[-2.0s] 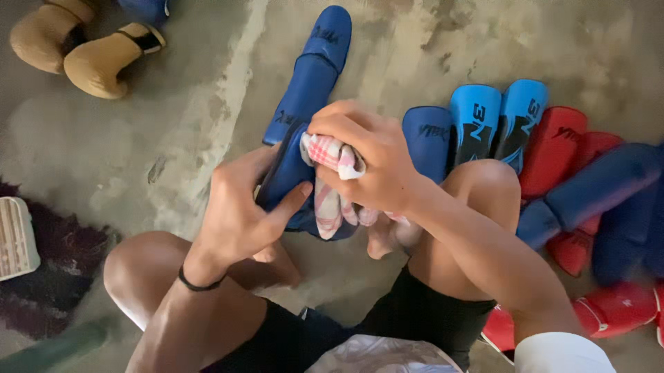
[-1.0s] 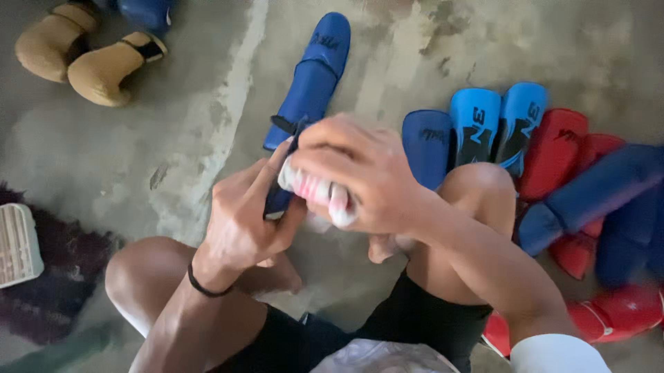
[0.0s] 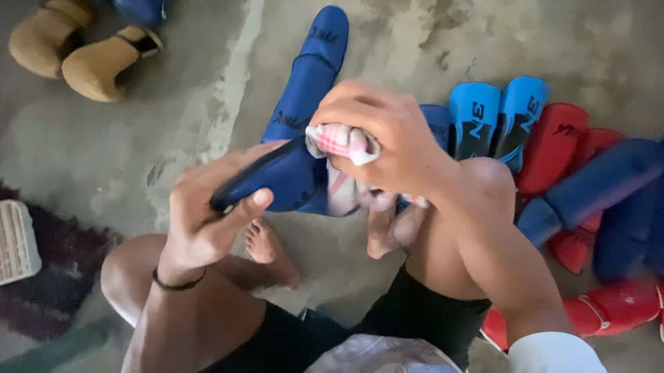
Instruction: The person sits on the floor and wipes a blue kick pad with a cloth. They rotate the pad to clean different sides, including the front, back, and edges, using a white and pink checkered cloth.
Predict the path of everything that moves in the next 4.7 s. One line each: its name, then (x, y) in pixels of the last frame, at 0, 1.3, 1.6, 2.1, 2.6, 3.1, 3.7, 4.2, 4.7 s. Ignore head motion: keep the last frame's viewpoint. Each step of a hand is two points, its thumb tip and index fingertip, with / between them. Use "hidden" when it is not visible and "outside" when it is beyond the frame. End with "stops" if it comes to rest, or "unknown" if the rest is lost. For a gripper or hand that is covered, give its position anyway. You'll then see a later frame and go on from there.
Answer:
blue kick pad with black lining: (276, 178) (275, 172) (270, 178) (292, 175) (278, 158) (259, 156) (249, 149) (272, 157) (264, 158)
white and pink checkered cloth: (343, 157) (324, 169) (332, 174) (384, 182) (352, 142) (339, 153) (304, 154) (321, 139) (307, 137)
left hand: (264, 192)/(277, 152) (277, 175)/(271, 137) (269, 176)/(265, 147) (288, 236)/(284, 186) (296, 203)/(268, 160) (279, 208)/(256, 167) (277, 189)/(253, 179) (293, 193)/(256, 192) (296, 192)/(262, 181)
right hand: (324, 142)/(314, 125) (307, 169)/(303, 140) (313, 173)/(300, 127) (355, 151)/(344, 112) (339, 96)/(366, 88) (334, 141)/(333, 78) (289, 198)/(290, 135) (307, 161)/(311, 101) (295, 159)/(286, 145)

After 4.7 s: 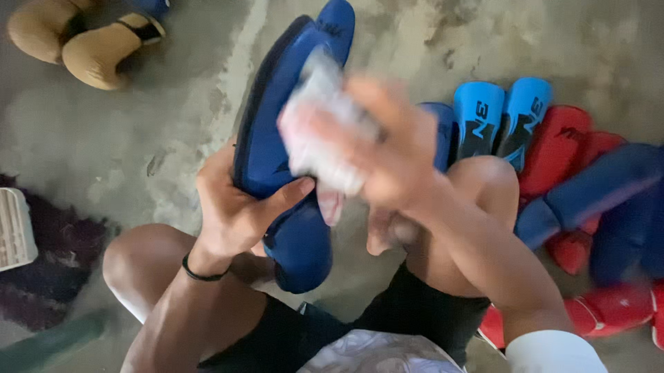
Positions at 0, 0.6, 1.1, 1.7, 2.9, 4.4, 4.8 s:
blue kick pad with black lining: (275, 150) (274, 164) (267, 153) (286, 169) (282, 108) (314, 118) (317, 129)
white and pink checkered cloth: (322, 130) (310, 145) (347, 131) (383, 137) (338, 190) (361, 82) (331, 110)
left hand: (307, 186)/(272, 173) (306, 179)/(281, 172) (274, 202)/(257, 151) (269, 224)/(251, 137) (302, 161)/(298, 118) (304, 160)/(292, 124) (288, 173)/(282, 117)
right hand: (308, 152)/(302, 137) (295, 151)/(297, 142) (340, 139)/(346, 94) (368, 124)/(348, 69) (305, 153)/(323, 87) (350, 64)/(339, 56) (321, 100)/(328, 68)

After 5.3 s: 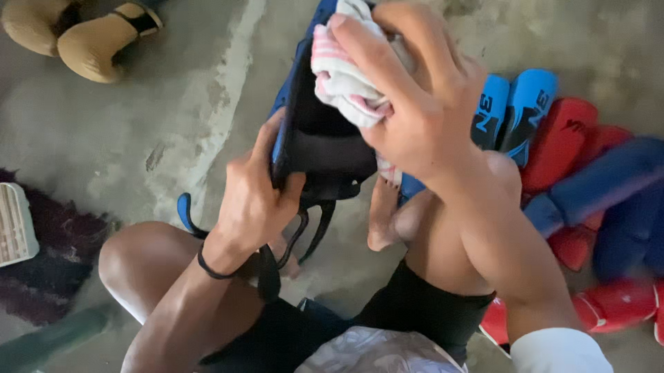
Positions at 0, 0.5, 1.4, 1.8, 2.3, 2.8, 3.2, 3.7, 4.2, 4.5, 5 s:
blue kick pad with black lining: (320, 119) (315, 111) (322, 113) (325, 116) (312, 105) (293, 95) (295, 94) (307, 89) (318, 89) (272, 86) (279, 85)
white and pink checkered cloth: (353, 73) (349, 98) (367, 77) (380, 65) (350, 103) (321, 120) (315, 127) (307, 146) (333, 122) (355, 103) (353, 102)
left hand: (291, 172)/(286, 112) (284, 166)/(277, 110) (292, 166)/(278, 111) (295, 169)/(284, 115) (280, 167)/(270, 107) (277, 151)/(259, 114) (280, 152)/(248, 106) (284, 171)/(258, 109) (293, 162)/(268, 109) (257, 155)/(231, 117) (269, 154)/(233, 114)
right hand: (325, 74)/(332, 45) (342, 93)/(333, 88) (342, 88)/(354, 58) (363, 72)/(365, 35) (349, 101)/(339, 94) (308, 135)/(306, 117) (327, 118)/(315, 116) (298, 159)/(295, 139) (336, 109)/(321, 88) (348, 101)/(350, 90) (342, 96)/(345, 77)

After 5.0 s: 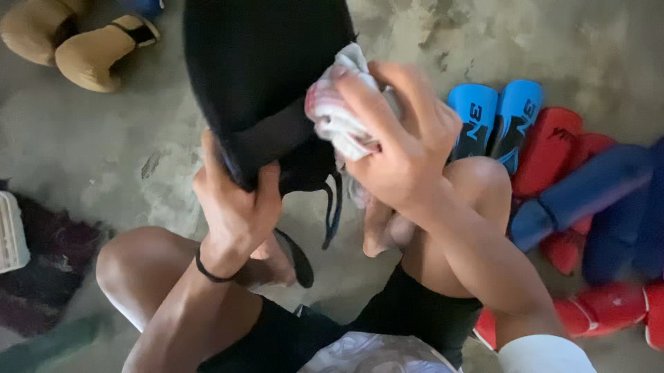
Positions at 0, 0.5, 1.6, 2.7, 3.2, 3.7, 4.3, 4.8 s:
blue kick pad with black lining: (275, 93) (320, 96) (332, 107) (262, 102) (277, 96) (259, 89) (281, 86) (286, 86)
white and pink checkered cloth: (345, 109) (323, 135) (337, 127) (321, 164) (303, 143) (288, 190) (307, 151) (326, 130)
left hand: (265, 159)/(230, 122) (292, 172)/(277, 114) (297, 172)/(283, 122) (230, 125)/(238, 118) (273, 142)/(263, 126) (240, 142)/(248, 117) (269, 147)/(256, 121) (279, 154)/(260, 138)
right hand: (335, 103)/(337, 85) (343, 120)/(330, 98) (324, 130)/(323, 95) (290, 160)/(278, 147) (323, 115)/(298, 114) (288, 183)/(276, 174) (313, 141)/(301, 132) (336, 115)/(320, 99)

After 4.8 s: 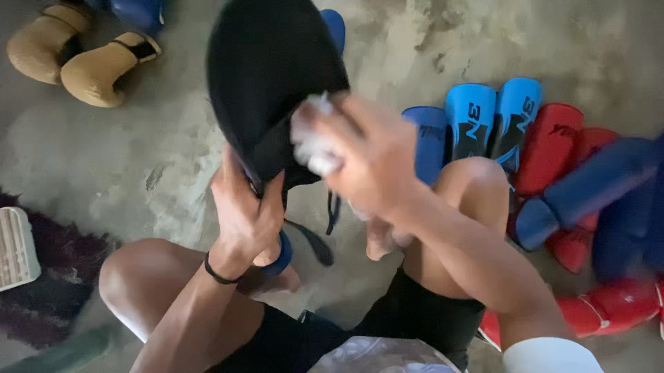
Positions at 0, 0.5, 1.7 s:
blue kick pad with black lining: (278, 95) (270, 105) (264, 116)
white and pink checkered cloth: (316, 137) (320, 137) (385, 179)
left hand: (274, 162)/(255, 147) (267, 156)/(252, 152) (198, 150)/(218, 119)
right hand: (326, 122)/(309, 107) (311, 140)/(318, 124) (322, 130)/(350, 126)

